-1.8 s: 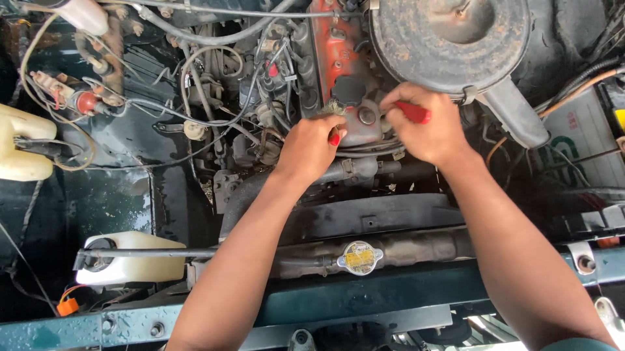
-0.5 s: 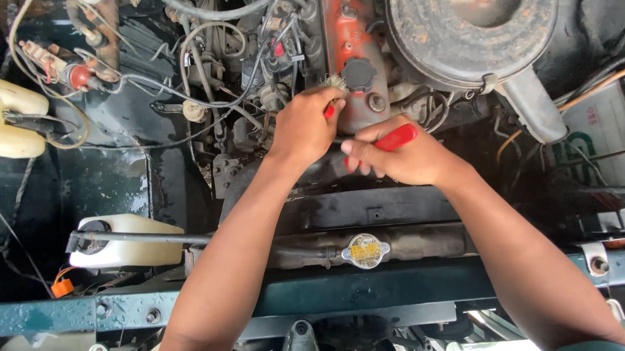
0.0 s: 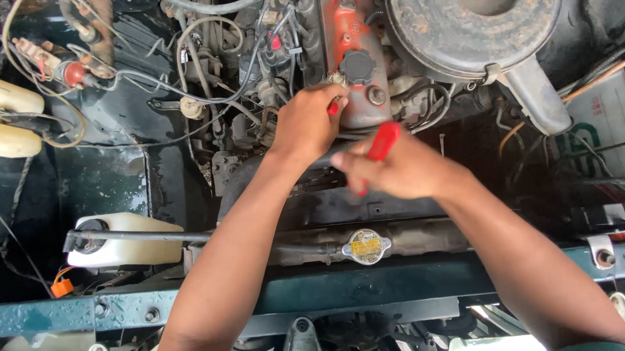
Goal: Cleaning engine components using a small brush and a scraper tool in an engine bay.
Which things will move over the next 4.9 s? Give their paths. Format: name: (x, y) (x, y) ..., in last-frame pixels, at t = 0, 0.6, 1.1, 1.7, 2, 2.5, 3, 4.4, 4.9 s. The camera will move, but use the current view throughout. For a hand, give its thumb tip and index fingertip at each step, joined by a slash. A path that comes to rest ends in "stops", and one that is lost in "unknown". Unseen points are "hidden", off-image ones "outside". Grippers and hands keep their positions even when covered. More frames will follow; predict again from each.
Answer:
flat red-handled scraper brush: (376, 156) (338, 187) (319, 202) (357, 174) (332, 189) (358, 171) (357, 175) (379, 165) (371, 167)
right hand: (339, 164)/(355, 192) (302, 195)/(311, 211) (300, 218)/(300, 215) (322, 172)/(331, 198) (305, 201)/(317, 214) (325, 181)/(342, 200) (329, 178)/(334, 199) (342, 184)/(373, 206) (334, 186)/(369, 206)

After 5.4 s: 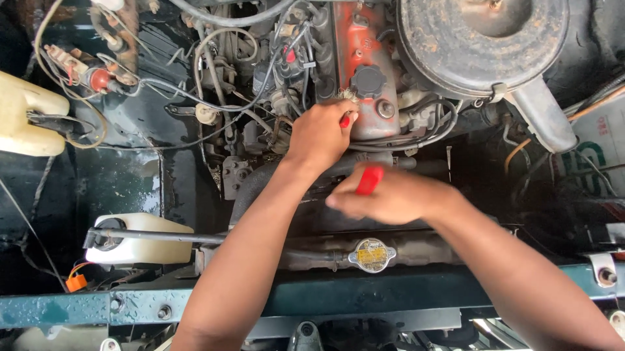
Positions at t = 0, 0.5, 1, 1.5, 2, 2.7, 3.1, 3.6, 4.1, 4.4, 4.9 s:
flat red-handled scraper brush: (364, 187) (356, 190) (412, 110) (403, 115) (425, 102) (423, 101) (416, 100) (407, 107) (421, 99) (421, 101) (407, 102)
left hand: (350, 116)/(354, 118) (350, 118)/(354, 118) (356, 102)/(363, 99) (354, 105)/(361, 102) (356, 106)/(361, 103) (355, 111)/(364, 108) (356, 113)/(364, 110) (358, 115)/(363, 110) stops
right hand: (334, 202)/(360, 219) (330, 194)/(345, 218) (399, 110)/(387, 102) (390, 119)/(374, 119) (416, 102)/(400, 100) (407, 104)/(387, 110) (409, 103)/(389, 108) (384, 100)/(368, 119) (399, 96)/(392, 99) (400, 97)/(388, 103) (391, 98)/(387, 97)

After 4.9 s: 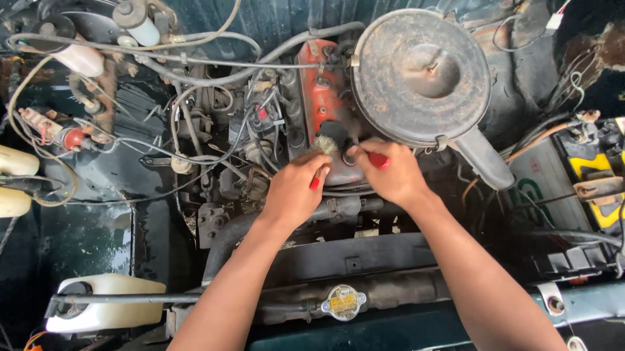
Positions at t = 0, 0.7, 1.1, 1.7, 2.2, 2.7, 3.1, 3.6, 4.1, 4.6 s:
small red-handled brush with pale bristles: (319, 165) (320, 164) (322, 166) (320, 166) (311, 158) (312, 159) (313, 160) (312, 159) (301, 152) (300, 153)
flat red-handled scraper brush: (367, 154) (363, 162) (359, 168) (380, 150) (371, 159) (378, 162) (369, 172) (378, 151) (368, 159) (328, 189)
left hand: (327, 170)/(332, 162) (327, 168)/(331, 162) (328, 170)/(332, 161) (329, 171)/(331, 161) (320, 160)/(327, 152) (320, 163)/(326, 156) (321, 163)/(327, 158) (320, 162)/(325, 159) (310, 149)/(317, 143) (309, 151)/(314, 145)
right hand: (352, 152)/(349, 150) (350, 158)/(349, 166) (347, 168)/(336, 168) (372, 148)/(362, 147) (360, 154)/(352, 152) (370, 164)/(362, 172) (363, 175)/(353, 181) (360, 152)/(350, 155) (346, 158)/(342, 157) (329, 192)/(316, 177)

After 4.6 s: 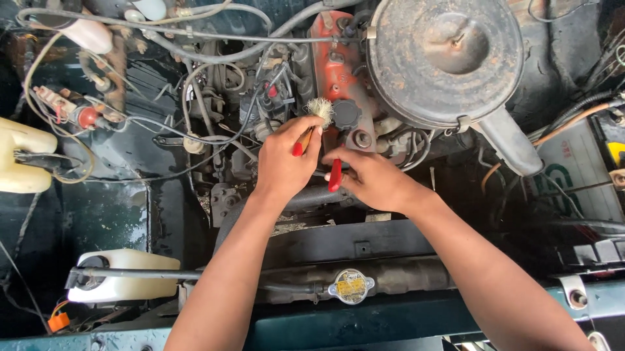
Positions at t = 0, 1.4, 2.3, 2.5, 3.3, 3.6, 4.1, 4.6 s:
small red-handled brush with pale bristles: (308, 133) (350, 155) (359, 148) (373, 133) (352, 145) (329, 131) (331, 138) (330, 137)
flat red-handled scraper brush: (336, 171) (393, 134) (402, 124) (406, 121) (406, 121) (388, 140) (345, 182) (366, 160)
left hand: (317, 131)/(322, 124) (346, 166)/(361, 157) (355, 160)/(359, 149) (371, 147)/(372, 134) (350, 159)/(354, 156) (333, 138)/(337, 134) stops
right hand: (338, 174)/(325, 158) (389, 131)/(383, 123) (392, 122)/(388, 116) (397, 117)/(392, 113) (396, 118)/(389, 109) (379, 142)/(369, 129) (336, 188)/(333, 176) (360, 166)/(354, 156)

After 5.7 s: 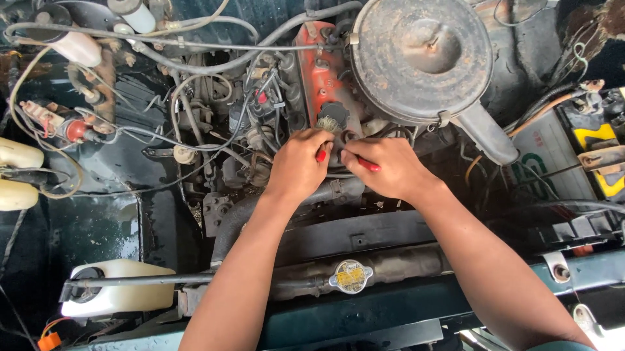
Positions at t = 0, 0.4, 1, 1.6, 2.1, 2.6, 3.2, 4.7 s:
small red-handled brush with pale bristles: (324, 142) (318, 136) (323, 137) (326, 142) (324, 143) (317, 151) (319, 152) (342, 158)
flat red-handled scraper brush: (360, 160) (364, 164) (382, 145) (379, 145) (386, 143) (386, 147) (392, 145) (408, 124)
left hand: (329, 146)/(334, 141) (323, 140)/(326, 131) (328, 141)/(331, 136) (331, 148)/(335, 141) (329, 147)/(333, 142) (323, 154)/(329, 154) (317, 156)/(324, 158) (350, 171)/(353, 171)
right hand: (351, 156)/(355, 166) (353, 164)/(354, 178) (372, 150)/(372, 166) (358, 140)/(361, 156) (362, 134)/(364, 134) (372, 148)/(371, 152) (385, 151)/(393, 155) (396, 118)/(404, 126)

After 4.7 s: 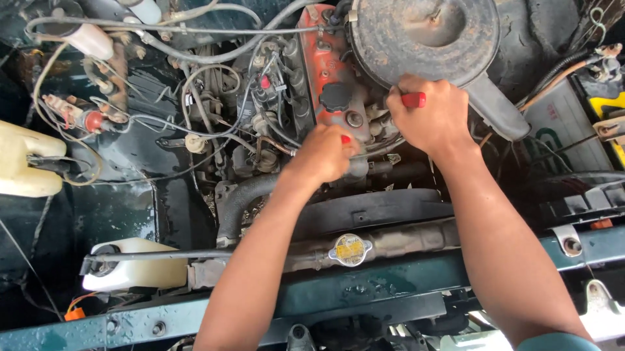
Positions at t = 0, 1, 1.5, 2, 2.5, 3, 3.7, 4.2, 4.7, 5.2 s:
small red-handled brush with pale bristles: (342, 139) (375, 157) (375, 157) (374, 159) (361, 157) (357, 153) (369, 160) (363, 157) (307, 119) (317, 115)
flat red-handled scraper brush: (406, 99) (379, 115) (382, 116) (378, 113) (368, 115) (383, 112) (370, 116) (366, 119) (371, 118) (367, 135)
left hand: (351, 152)/(354, 152) (370, 162)/(370, 168) (368, 163)/(377, 168) (363, 169)/(376, 171) (351, 165)/(362, 172) (353, 163)/(353, 169) (371, 164)/(371, 173) (362, 164)/(363, 170) (318, 130)/(325, 125) (325, 117)/(325, 113)
right hand: (393, 94)/(402, 103) (366, 106)/(375, 107) (372, 110)/(381, 112) (371, 103)/(380, 110) (359, 109)/(370, 116) (371, 104)/(380, 112) (357, 108)/(373, 121) (353, 109)/(364, 120) (360, 111)/(370, 109) (354, 138)/(354, 138)

